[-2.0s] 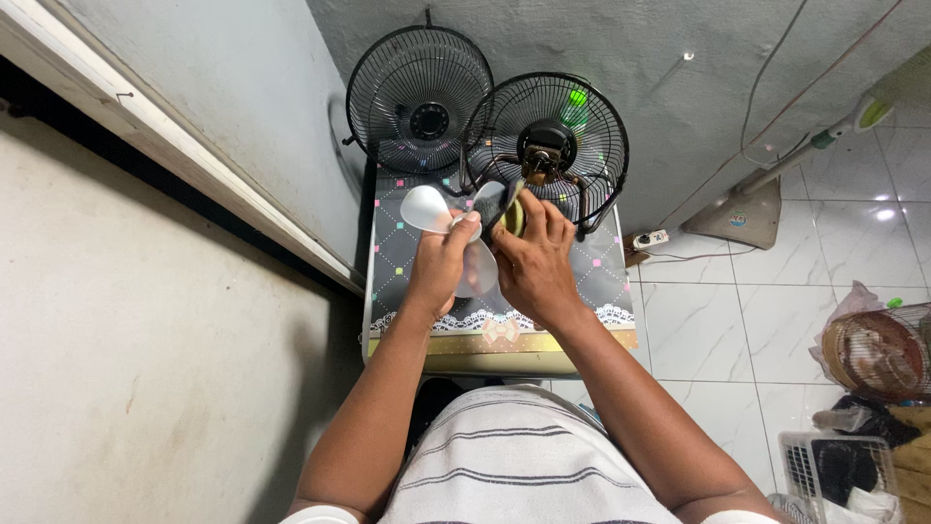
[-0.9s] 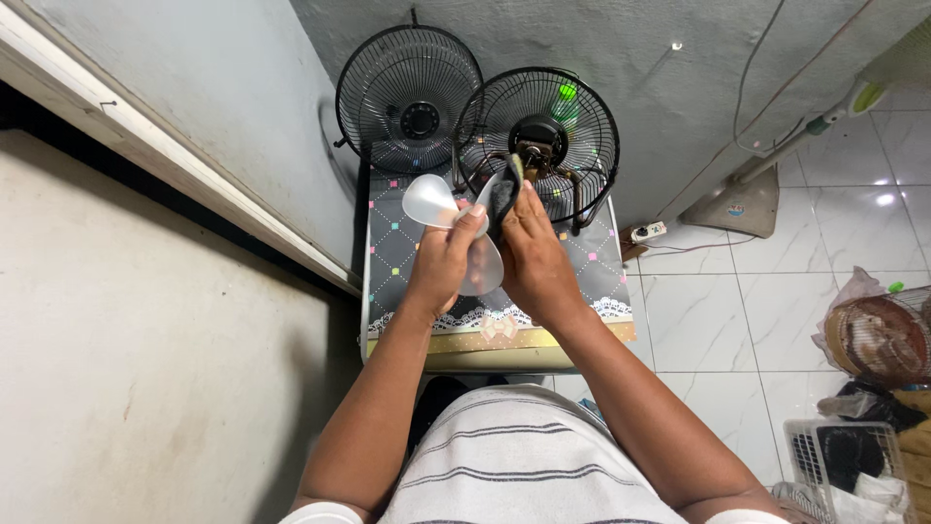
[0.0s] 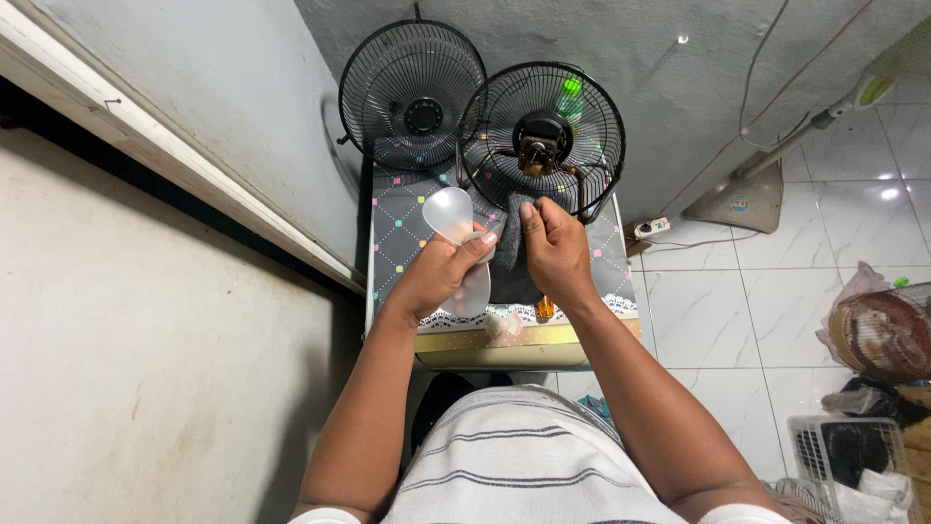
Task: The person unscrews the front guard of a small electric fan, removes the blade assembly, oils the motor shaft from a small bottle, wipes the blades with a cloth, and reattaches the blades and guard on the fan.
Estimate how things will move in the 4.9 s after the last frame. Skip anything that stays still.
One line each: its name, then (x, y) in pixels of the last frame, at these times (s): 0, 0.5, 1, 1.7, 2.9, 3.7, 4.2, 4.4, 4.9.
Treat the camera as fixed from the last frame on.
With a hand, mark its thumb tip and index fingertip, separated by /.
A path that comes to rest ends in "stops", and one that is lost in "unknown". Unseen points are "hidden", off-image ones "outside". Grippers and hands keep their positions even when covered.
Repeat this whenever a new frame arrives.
translucent three-blade fan propeller: (477, 245) (477, 246) (484, 195) (448, 206) (473, 237) (471, 218) (477, 217) (472, 220) (438, 225)
gray and yellow cloth: (512, 255) (508, 277) (507, 243) (514, 244) (518, 261) (507, 267) (512, 266) (509, 265) (516, 255)
left hand: (488, 235)/(487, 245) (486, 240)/(491, 254) (467, 211)/(476, 187) (440, 193)/(461, 191) (479, 226)/(485, 242) (481, 212)/(481, 226) (491, 210)/(491, 224) (480, 213)/(485, 227) (450, 214)/(453, 218)
right hand: (520, 204)/(532, 230) (507, 221)/(524, 239) (518, 220)/(514, 214) (552, 193)/(529, 198) (524, 200)/(519, 222) (507, 207)/(504, 212) (532, 201)/(521, 221) (540, 203)/(524, 228) (519, 213)/(519, 197)

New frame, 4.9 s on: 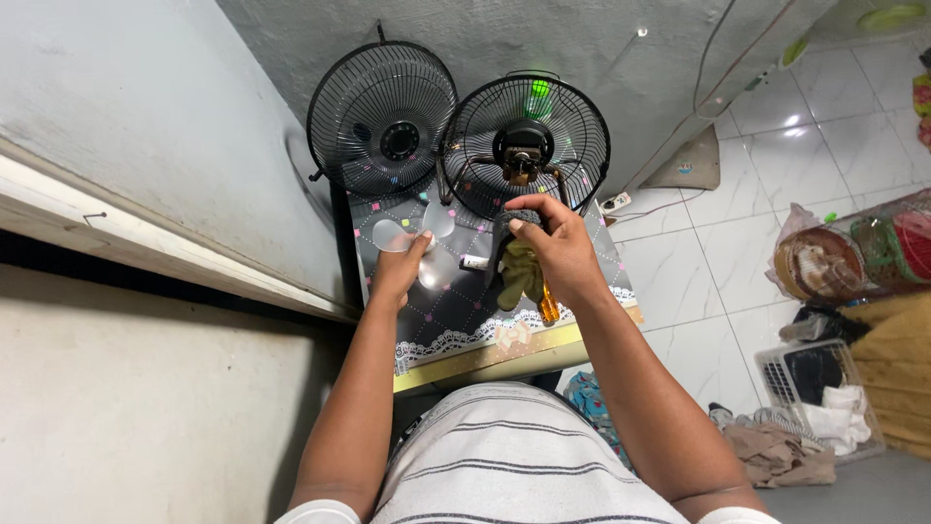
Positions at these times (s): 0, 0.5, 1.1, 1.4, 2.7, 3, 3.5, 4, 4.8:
translucent three-blade fan propeller: (422, 243) (427, 250) hidden hidden (439, 225) stops
gray and yellow cloth: (515, 266) (502, 264) (467, 265) (427, 204) (483, 203) (498, 208) (486, 208) (488, 214) (491, 217)
left hand: (431, 229)/(432, 232) (432, 248)/(426, 260) (454, 208)/(468, 217) (384, 153)/(400, 151) (490, 175)/(480, 169) (523, 176)/(521, 166) (502, 166)/(492, 161) (490, 178)/(481, 178) (496, 178)/(484, 173)
right hand: (512, 224)/(508, 208) (506, 229)/(489, 222) (522, 219)/(510, 206) (576, 164)/(573, 151) (568, 132)/(563, 115) (568, 132)/(564, 115) (568, 130)/(563, 114) (568, 118)/(562, 110) (569, 117)/(562, 112)

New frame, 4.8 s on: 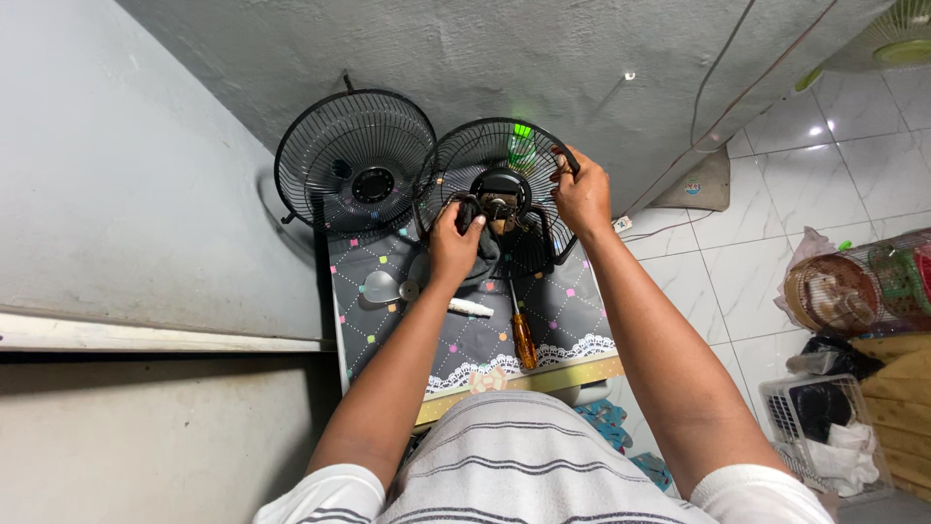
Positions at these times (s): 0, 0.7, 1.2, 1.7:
left hand: (483, 211)/(471, 205) (493, 244)/(491, 217) (482, 243)/(487, 221) (492, 252)/(499, 220)

